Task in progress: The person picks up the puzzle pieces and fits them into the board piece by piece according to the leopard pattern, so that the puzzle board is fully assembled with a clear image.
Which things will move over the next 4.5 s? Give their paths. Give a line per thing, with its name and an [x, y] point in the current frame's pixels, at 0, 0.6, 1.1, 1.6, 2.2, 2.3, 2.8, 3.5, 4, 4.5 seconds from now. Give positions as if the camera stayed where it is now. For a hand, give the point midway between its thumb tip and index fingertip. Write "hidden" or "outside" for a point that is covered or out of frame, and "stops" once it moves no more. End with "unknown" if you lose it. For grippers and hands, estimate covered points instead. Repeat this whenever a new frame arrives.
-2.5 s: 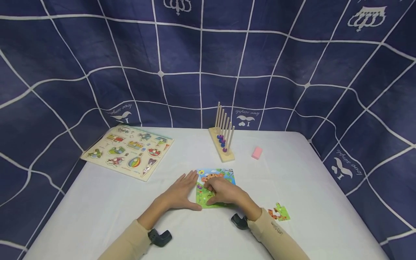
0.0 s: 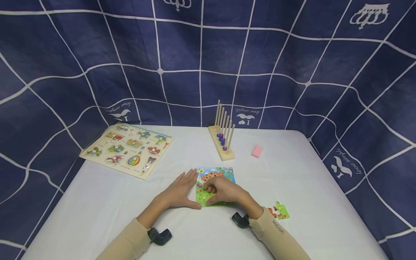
puzzle piece with orange leopard body: [272, 212] [272, 212] [272, 212] [272, 212] [267, 212] [267, 211] [267, 213] [267, 213] [264, 209] [263, 206]
right hand: [203, 201] [206, 200] [234, 192] [253, 203] [266, 216] [267, 217] [270, 221] [269, 221] [267, 216] [265, 213]

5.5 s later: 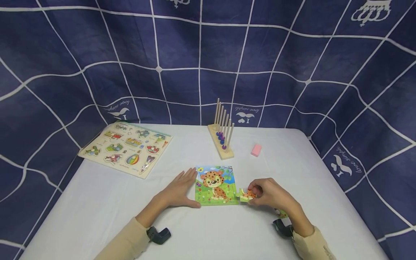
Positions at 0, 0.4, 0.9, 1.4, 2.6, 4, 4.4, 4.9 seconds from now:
puzzle piece with orange leopard body: [246, 195] [231, 195] [219, 194] stops
right hand: [248, 201] [233, 200] [219, 198] [217, 198] [217, 199] [218, 203] [226, 205] [253, 206]

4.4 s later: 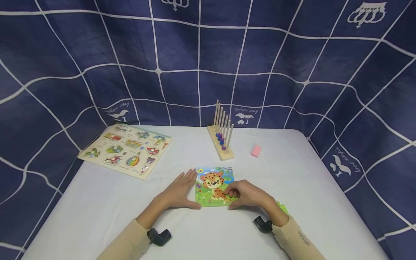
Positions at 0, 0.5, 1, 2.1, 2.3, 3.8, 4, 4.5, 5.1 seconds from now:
green puzzle piece with orange edge: [283, 208] [283, 208] [283, 208] [282, 209] [282, 209] [277, 206] [275, 205] [260, 198] [233, 193]
right hand: [226, 206] [253, 206] [277, 210] [282, 214] [282, 214] [275, 211] [274, 210] [258, 204] [232, 197]

